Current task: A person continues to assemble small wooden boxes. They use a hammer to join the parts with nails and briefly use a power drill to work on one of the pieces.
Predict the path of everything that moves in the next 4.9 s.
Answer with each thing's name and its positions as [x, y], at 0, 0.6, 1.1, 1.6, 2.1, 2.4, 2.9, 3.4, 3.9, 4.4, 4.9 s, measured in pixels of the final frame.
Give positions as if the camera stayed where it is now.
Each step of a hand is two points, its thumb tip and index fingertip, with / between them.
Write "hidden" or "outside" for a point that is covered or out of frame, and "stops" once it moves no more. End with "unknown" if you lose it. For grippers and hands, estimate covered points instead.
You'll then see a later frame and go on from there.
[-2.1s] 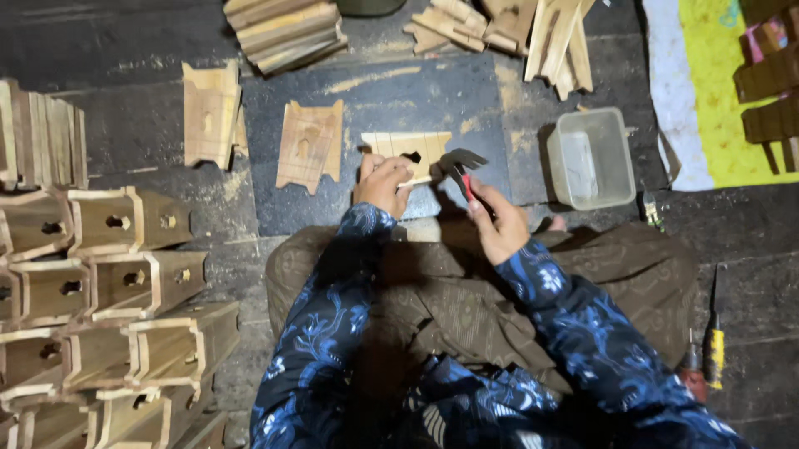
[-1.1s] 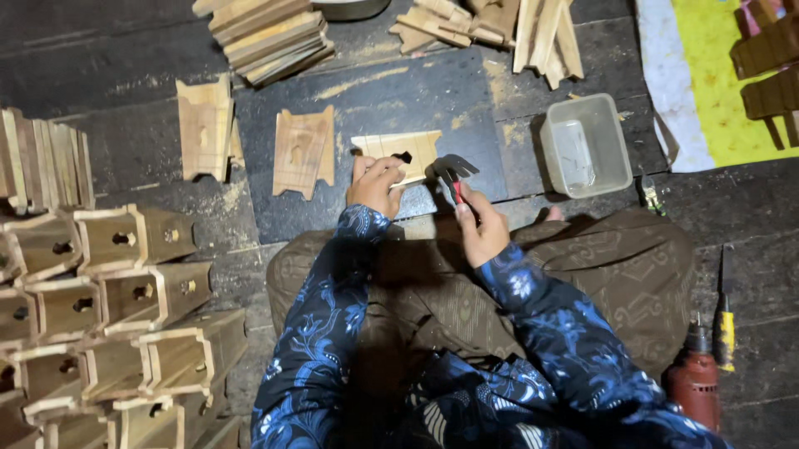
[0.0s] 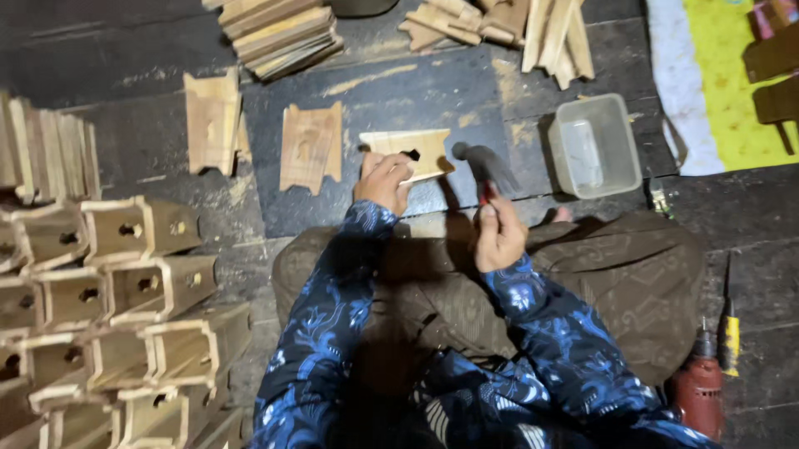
claw hammer with red and black handle: [488, 185] [462, 184] [474, 192] [491, 208] [441, 209] [441, 209] [441, 209] [459, 194] [466, 196] [476, 191] [474, 197]
translucent rectangular plastic tub: [595, 146] [595, 146] [595, 146] [595, 146] [595, 146] [595, 146] [595, 146] [595, 146] [603, 149] [612, 154] [599, 150]
left hand: [408, 186]/[407, 179] [407, 187]/[407, 181] [408, 190]/[406, 181] [396, 188]/[376, 167] [401, 184]/[381, 177] [402, 188]/[384, 184] [411, 196]/[383, 175] [471, 233]/[480, 209] [462, 233]/[470, 209] [462, 230]/[467, 209] [459, 219]/[465, 202]
right hand: [479, 204]/[480, 192] [474, 202]/[469, 187] [477, 208]/[472, 201] [498, 227]/[498, 213] [572, 136]/[575, 123] [568, 137]/[563, 137] [582, 154]/[586, 155] [579, 166]/[578, 165] [582, 145]/[590, 128] [597, 148]/[595, 144] [563, 141]/[566, 134]

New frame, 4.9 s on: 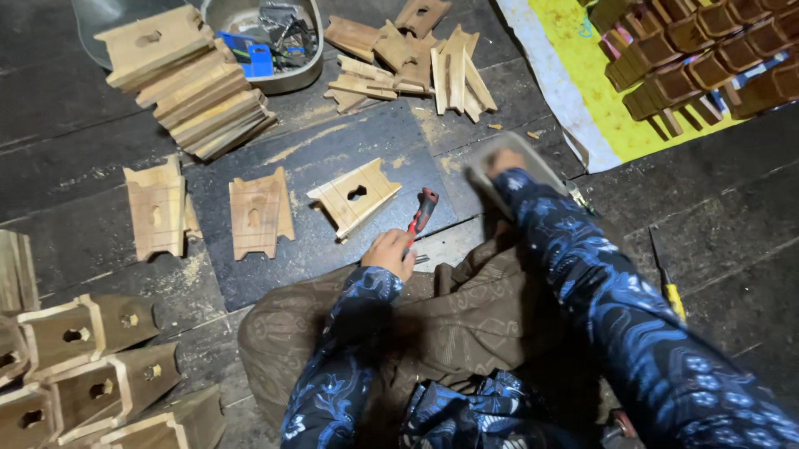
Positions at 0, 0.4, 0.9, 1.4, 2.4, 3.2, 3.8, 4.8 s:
claw hammer with red and black handle: [413, 229] [399, 239] stops
translucent rectangular plastic tub: [512, 170] [470, 151] [472, 124] [457, 132] [485, 158] stops
left hand: [412, 254]/[413, 237] [400, 237]/[400, 227] [460, 162]/[420, 152] [434, 156]/[413, 144] [464, 191]/[446, 171] [347, 239]/[334, 217] [350, 236]/[336, 230] [352, 235]/[339, 234]
right hand: [486, 167]/[488, 161] [492, 143]/[489, 130] [504, 139]/[508, 140] [487, 143]/[494, 135] [485, 167]/[479, 159] [493, 153]/[492, 143] [395, 207]/[386, 202] [354, 221]/[352, 220]

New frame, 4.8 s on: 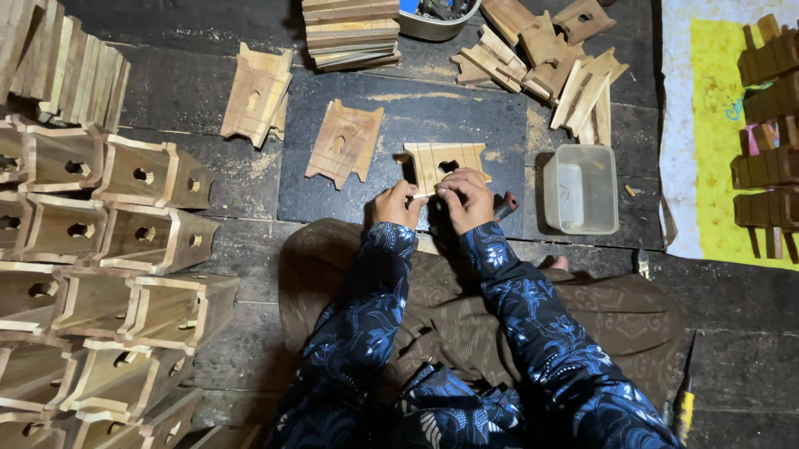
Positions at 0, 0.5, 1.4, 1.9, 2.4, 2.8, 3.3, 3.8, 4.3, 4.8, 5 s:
claw hammer with red and black handle: [501, 210] [501, 210] [507, 204] [501, 182] [466, 204] [473, 205] [483, 200] [477, 193] [478, 191] [477, 241] [479, 260]
right hand: [440, 187]/[439, 185] [432, 187]/[432, 189] [500, 228]/[501, 203] [493, 212]/[496, 188] [475, 225]/[478, 208] [473, 224]/[478, 204] [476, 221]/[479, 203] [482, 225]/[486, 208] [479, 223]/[482, 206] [492, 253]/[500, 248] [557, 212]/[561, 205]

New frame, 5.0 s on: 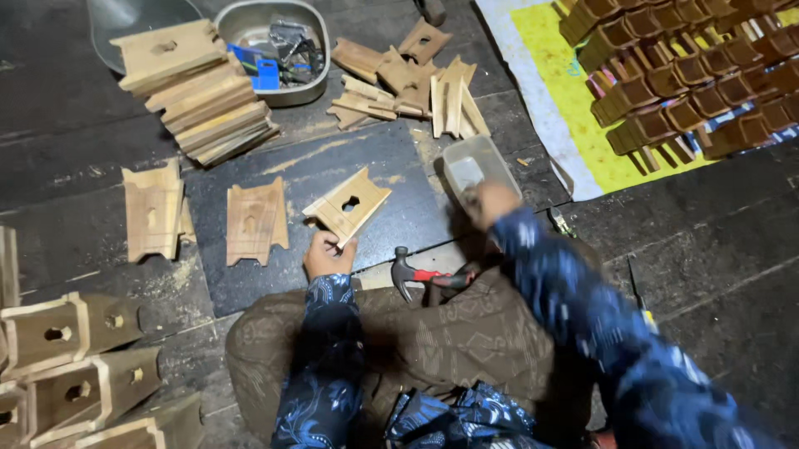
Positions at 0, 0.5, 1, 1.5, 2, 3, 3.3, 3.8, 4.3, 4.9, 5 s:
claw hammer with red and black handle: [424, 276] [424, 276] [424, 276] [424, 276] [424, 276] [405, 223] [398, 230] [407, 216] [409, 229] [397, 228] [413, 226]
left hand: [354, 240]/[334, 240] [356, 237]/[333, 236] [357, 243]/[327, 201] [360, 247]/[335, 204] [361, 247]/[337, 204] [369, 228]/[370, 227] [368, 228]/[369, 228] [372, 232]/[362, 218] stops
right hand: [462, 208]/[464, 201] [468, 176]/[469, 175] [389, 197]/[387, 193] [373, 220]/[373, 222] [367, 223]/[370, 223] [410, 247]/[406, 222] [408, 246]/[403, 223] [417, 233]/[411, 214] [413, 243]/[407, 233] [409, 243]/[407, 227] [419, 235]/[417, 219]

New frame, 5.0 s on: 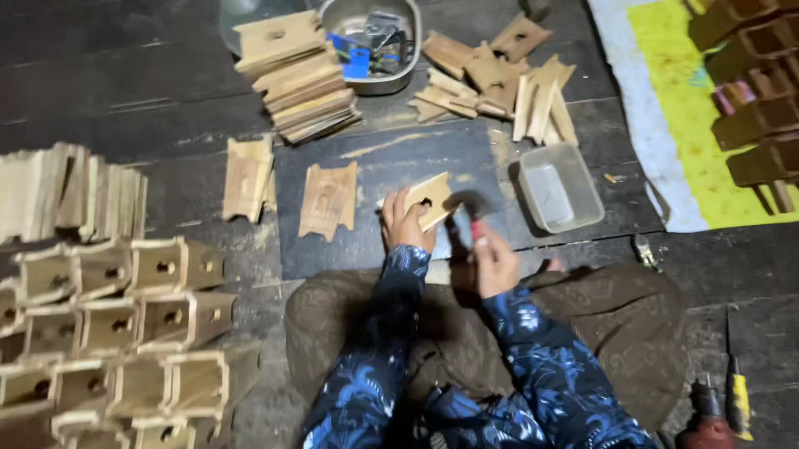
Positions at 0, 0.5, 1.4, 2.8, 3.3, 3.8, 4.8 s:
claw hammer with red and black handle: [476, 222] [478, 225] [473, 234] [483, 260] stops
partly assembled wooden box: [422, 205] [423, 198] [423, 201] [392, 203] [420, 192] [438, 190] [447, 183]
notched wooden panel with keyhole: [325, 201] [325, 201] [325, 201] [325, 201] [325, 201] [326, 190] [444, 195]
left hand: [433, 220]/[425, 205] [433, 221]/[426, 204] [430, 220]/[425, 204] [399, 215]/[363, 190] [430, 214]/[377, 178] [355, 201]/[333, 183] [419, 210]/[418, 179]
right hand: [481, 232]/[482, 216] [475, 244]/[474, 229] [477, 242]/[474, 225] [487, 284]/[490, 261] [492, 214]/[504, 190] [467, 231]/[463, 215] [467, 202]/[482, 179]

